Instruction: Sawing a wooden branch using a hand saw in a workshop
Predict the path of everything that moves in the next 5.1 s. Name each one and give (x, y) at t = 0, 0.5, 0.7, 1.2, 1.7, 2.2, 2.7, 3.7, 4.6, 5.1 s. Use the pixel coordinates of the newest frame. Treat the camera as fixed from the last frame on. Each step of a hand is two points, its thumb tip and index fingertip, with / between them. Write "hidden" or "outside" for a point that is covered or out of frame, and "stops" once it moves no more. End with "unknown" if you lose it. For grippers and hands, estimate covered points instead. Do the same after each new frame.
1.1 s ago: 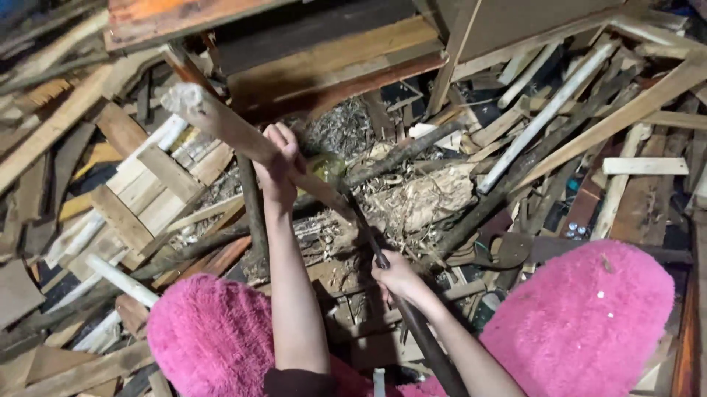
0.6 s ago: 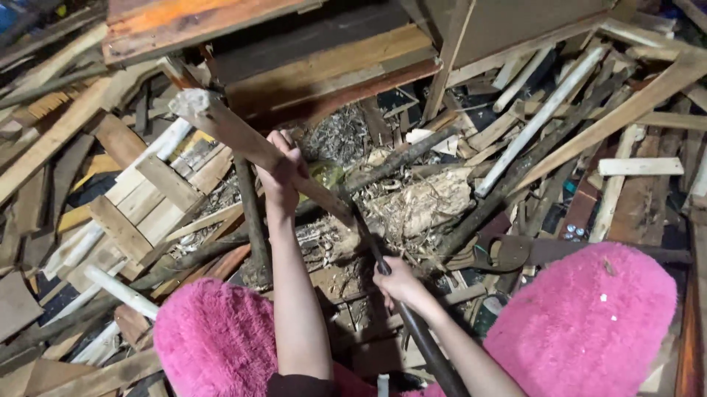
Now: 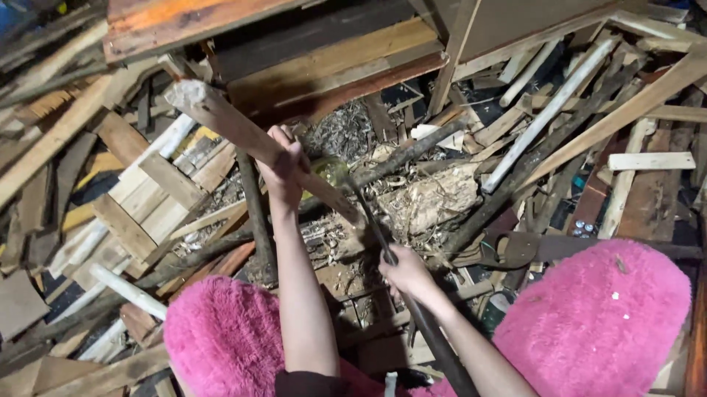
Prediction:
pale peeled wooden branch: (273, 154) (277, 136) (280, 145) (266, 143) (254, 178) (299, 180) (298, 164) (338, 183) (270, 176) (269, 171)
long dark-handled machete: (401, 285) (399, 281) (410, 283) (409, 279) (413, 293) (411, 317) (411, 317) (419, 298) (402, 284) (396, 298)
left hand: (299, 144)/(287, 155) (331, 158)/(330, 170) (331, 167)/(332, 180) (319, 163)/(315, 170) (266, 163)/(267, 178) (295, 154)/(305, 155) (291, 150)/(296, 147) (323, 156)/(330, 140) (293, 158)/(291, 167) (286, 152)/(259, 155)
right hand: (385, 266)/(382, 265) (386, 272)/(383, 273) (385, 260)/(385, 263) (384, 253)/(385, 257) (386, 269)/(392, 266) (380, 268)/(353, 269) (384, 250)/(379, 243) (392, 250)/(397, 264) (379, 250)/(375, 236) (372, 259)/(370, 253)

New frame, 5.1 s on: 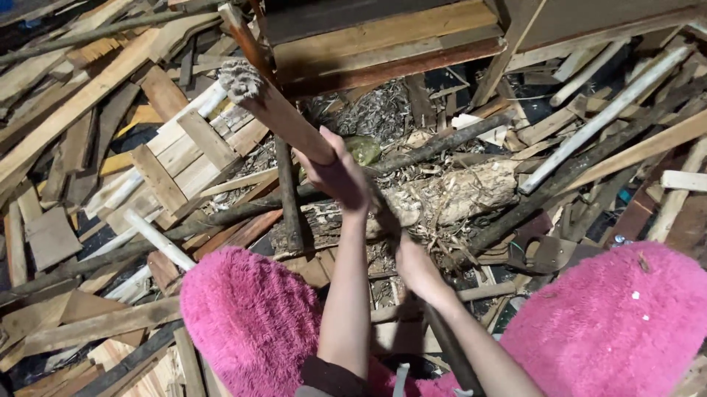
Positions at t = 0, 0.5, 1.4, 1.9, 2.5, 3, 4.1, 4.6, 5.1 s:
pale peeled wooden branch: (312, 144) (315, 131) (292, 131) (287, 141) (333, 159) (320, 158) (315, 161) (316, 161) (319, 171)
left hand: (330, 127)/(303, 127) (327, 117)/(311, 120) (307, 111)/(288, 123) (299, 126)/(318, 144) (351, 145)/(357, 166) (339, 148)/(342, 151) (335, 151)/(336, 153) (341, 148)/(342, 162) (355, 164)/(342, 171)

